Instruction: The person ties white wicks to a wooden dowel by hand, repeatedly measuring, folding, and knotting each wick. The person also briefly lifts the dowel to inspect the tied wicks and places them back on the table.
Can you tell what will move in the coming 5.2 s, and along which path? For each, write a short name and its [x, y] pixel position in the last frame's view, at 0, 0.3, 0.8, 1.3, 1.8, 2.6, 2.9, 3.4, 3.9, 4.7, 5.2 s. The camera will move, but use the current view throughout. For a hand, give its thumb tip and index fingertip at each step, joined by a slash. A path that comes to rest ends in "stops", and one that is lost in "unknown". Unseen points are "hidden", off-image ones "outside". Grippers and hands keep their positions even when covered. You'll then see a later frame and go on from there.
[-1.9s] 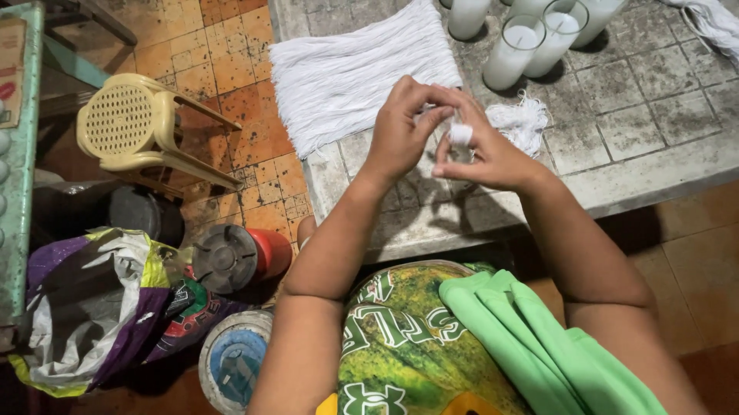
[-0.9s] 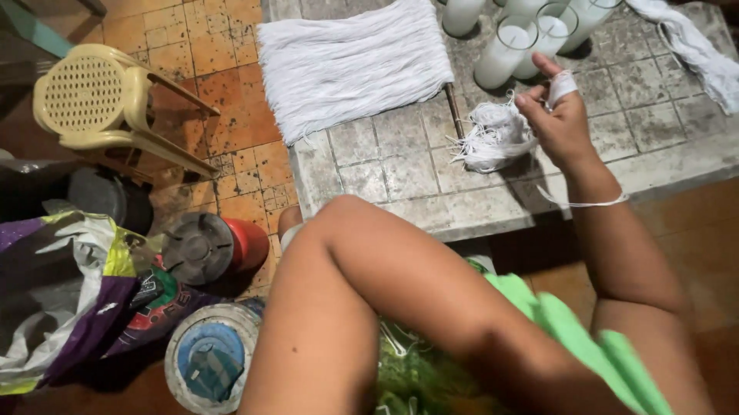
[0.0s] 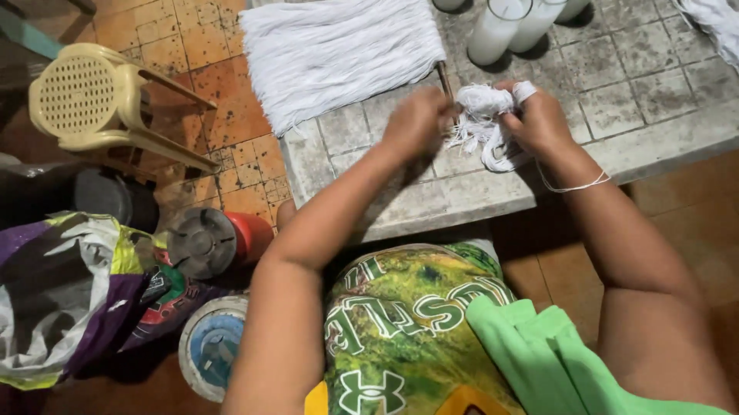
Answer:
tangled pile of loose white wicks: [483, 115] [487, 106] [496, 83] [483, 85] [552, 83] [546, 93] stops
looped bundle of knotted white wicks: [514, 127] [529, 113] [549, 61] [532, 64] [609, 62] [470, 152] [486, 147] [488, 148] [525, 184] [538, 170] [461, 61]
single white wick: hidden hidden hidden hidden hidden [404, 124] [403, 112] [420, 108] [439, 147] [421, 122] [399, 92]
left hand: [450, 119]/[457, 115] [460, 114]/[461, 97] [433, 92]/[436, 92] [450, 88]/[450, 86] [123, 36]/[125, 29] [355, 131]/[359, 126] [290, 120]/[293, 118] [344, 120]/[342, 114] [350, 165]/[346, 168] [360, 111]/[346, 105] [376, 63]/[390, 56]
right hand: [504, 114]/[498, 89] [512, 106]/[502, 83] [518, 77]/[516, 58] [492, 79]/[501, 64] [584, 85]/[585, 50] [464, 120]/[466, 123] [495, 103]/[499, 109] [518, 96]/[519, 103] [549, 149]/[552, 153] [599, 111]/[590, 117] [422, 67]/[432, 54]

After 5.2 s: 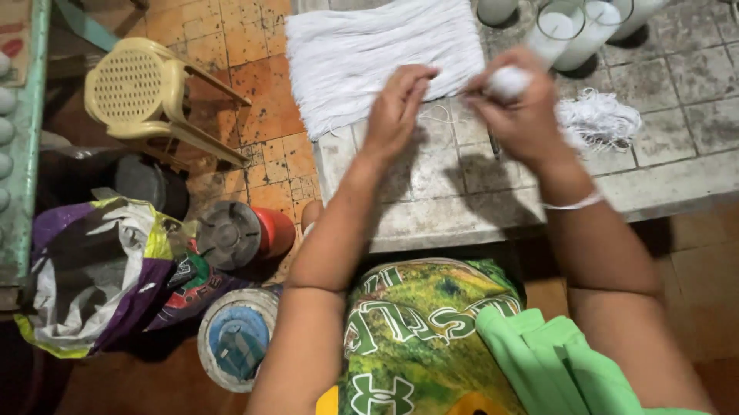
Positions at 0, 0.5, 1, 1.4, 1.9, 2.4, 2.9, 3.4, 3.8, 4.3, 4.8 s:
wooden dowel with tied white wicks: [387, 58] [387, 58] [387, 58] [387, 58] [387, 58] [387, 58] [387, 58] [387, 58] [412, 52] [426, 33] [405, 73]
looped bundle of knotted white wicks: [508, 84] [482, 120] [473, 104] [479, 88] [498, 79] [451, 111] [510, 109] [482, 159] [466, 149] [501, 151] [468, 111]
single white wick: [441, 110] [436, 108] [436, 88] [445, 92] [449, 95] hidden hidden hidden hidden hidden hidden
left hand: [421, 80]/[435, 73] [438, 92]/[435, 90] [429, 82]/[426, 75] [442, 96]/[439, 90] [435, 95]/[431, 92] [432, 102]/[450, 101] [430, 147]/[443, 146] [466, 119]/[471, 116] [470, 94]/[468, 95] [411, 117]/[418, 113] [387, 144]/[385, 154]
right hand: [467, 87]/[479, 75] [451, 79]/[449, 79] [438, 87]/[442, 88] [448, 81]/[443, 83] [467, 73]/[463, 84] [410, 153]/[435, 45] outside [488, 124]/[501, 115] [476, 133]/[486, 132] [521, 27]/outside [400, 29]/[396, 49]

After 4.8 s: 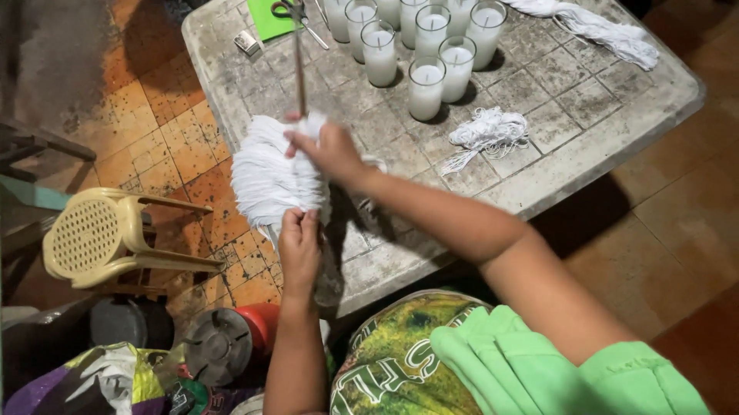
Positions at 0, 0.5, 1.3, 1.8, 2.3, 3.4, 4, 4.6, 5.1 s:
wooden dowel with tied white wicks: [283, 167] [282, 164] [291, 163] [280, 166] [272, 190] [295, 198] [296, 201] [291, 206] [239, 148]
looped bundle of knotted white wicks: [372, 167] [345, 187] [347, 221] [349, 226] [398, 165] [423, 160] [412, 181] [400, 181] [326, 216]
left hand: [317, 215]/[320, 223] [311, 205]/[317, 195] [331, 218]/[333, 219] [327, 214]/[331, 215] [315, 243]/[309, 214] [320, 255]/[322, 228] [325, 252]/[325, 223] [326, 238]/[320, 204] [194, 205]/[190, 162]
right hand: [290, 126]/[295, 141] [332, 184]/[329, 189] [347, 240]/[349, 239] [345, 238]/[340, 238] [390, 129]/[382, 87] [423, 110]/[423, 76] [377, 127]/[385, 110] [378, 146]/[393, 119] [320, 192]/[311, 169]

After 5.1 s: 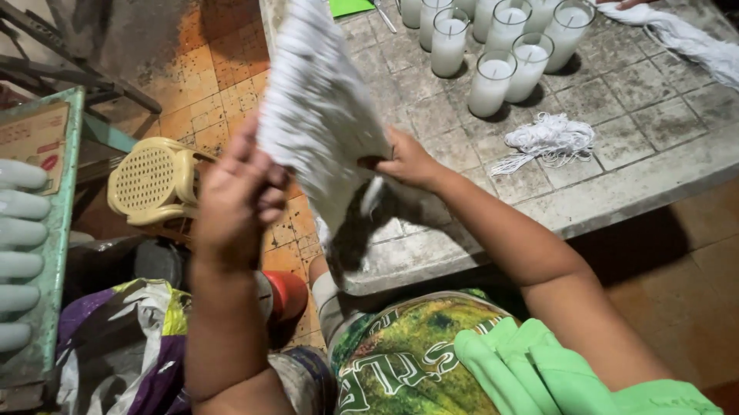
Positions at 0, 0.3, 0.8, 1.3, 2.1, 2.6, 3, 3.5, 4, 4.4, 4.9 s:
wooden dowel with tied white wicks: [318, 104] [210, 80] [256, 99] [345, 119] [340, 118] [212, 116] [191, 74] [337, 111] [351, 112] [345, 113] [342, 111]
tangled pile of loose white wicks: [551, 138] [551, 138] [551, 138] [551, 138] [551, 138] [551, 138] [551, 138] [551, 138] [527, 147] [421, 193] [409, 200]
left hand: [264, 154]/[265, 113] [144, 103]/[119, 58] [299, 101]/[275, 68] [417, 116]/[396, 91] [419, 137]/[415, 137] [166, 150]/[167, 146] [207, 134]/[195, 103] [402, 136]/[392, 117] [417, 139]/[411, 124] [381, 141]/[385, 131] [369, 140]/[373, 132]
right hand: [370, 169]/[365, 145] [401, 180]/[395, 167] [544, 170]/[554, 155] [546, 159]/[569, 117] [539, 158]/[560, 124] [539, 153]/[565, 123] [540, 153]/[571, 122] [554, 157]/[574, 119] [543, 162]/[546, 144] [439, 204]/[434, 174] [425, 148]/[411, 128]

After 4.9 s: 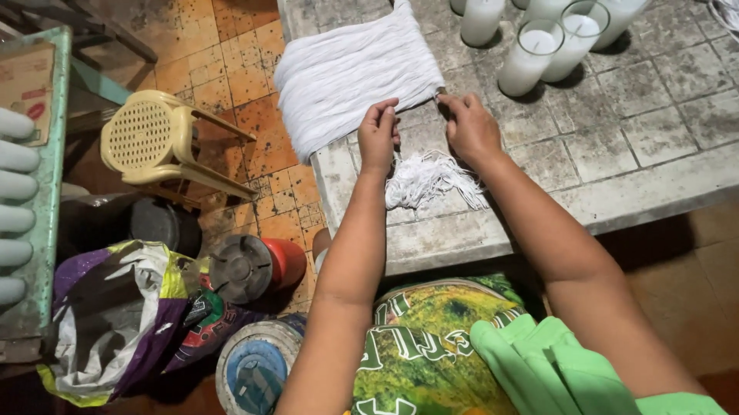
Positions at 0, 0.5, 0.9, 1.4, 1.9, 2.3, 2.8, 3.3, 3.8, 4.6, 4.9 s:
wooden dowel with tied white wicks: [364, 75] [370, 89] stops
tangled pile of loose white wicks: [427, 181] [427, 181] [424, 168] [443, 176] [433, 180] [461, 167] [576, 133] [596, 140] stops
single white wick: hidden hidden hidden hidden hidden [389, 178] [357, 183] [403, 186] [413, 187] [477, 140] [416, 169]
left hand: [389, 110]/[393, 102] [394, 125]/[397, 129] [382, 162]/[382, 153] [372, 164]/[374, 157] [401, 195]/[398, 188] [373, 178]/[369, 181] [269, 146]/[276, 147] [421, 162]/[425, 158] [428, 169]/[428, 161] [365, 103]/[376, 96] [515, 137]/[527, 139]
right hand: [451, 124]/[438, 100] [463, 124]/[464, 108] [469, 155]/[469, 146] [509, 161]/[520, 131] [438, 202]/[440, 161] [472, 176]/[458, 162] [580, 143]/[583, 106] [435, 174]/[428, 166] [440, 162]/[436, 163] [518, 163]/[517, 166] [468, 201]/[463, 207]

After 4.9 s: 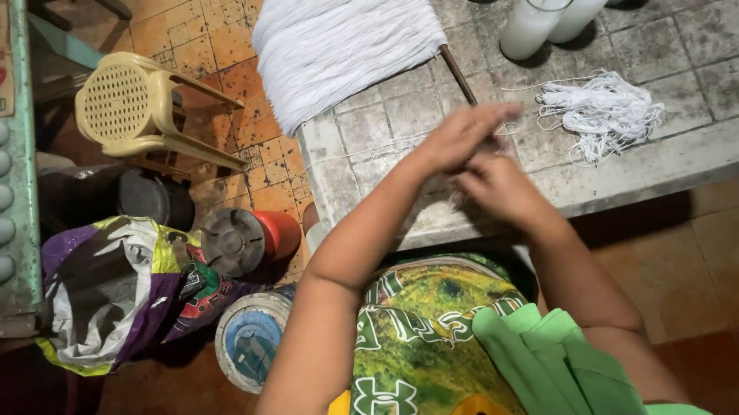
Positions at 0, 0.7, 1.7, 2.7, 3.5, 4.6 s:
single white wick: [398, 145] [446, 160] [437, 180] [442, 177] [438, 179] [426, 163]
left hand: [506, 111]/[521, 111] [356, 174]/[355, 175] [334, 187]/[333, 185] [334, 192]/[331, 195] [329, 194]/[323, 197] [425, 169]/[426, 161]
right hand: [454, 180]/[449, 186] [526, 137]/[529, 141] [547, 147]/[553, 151] [551, 141]/[554, 142] [552, 138]/[556, 140] [432, 156]/[433, 150]

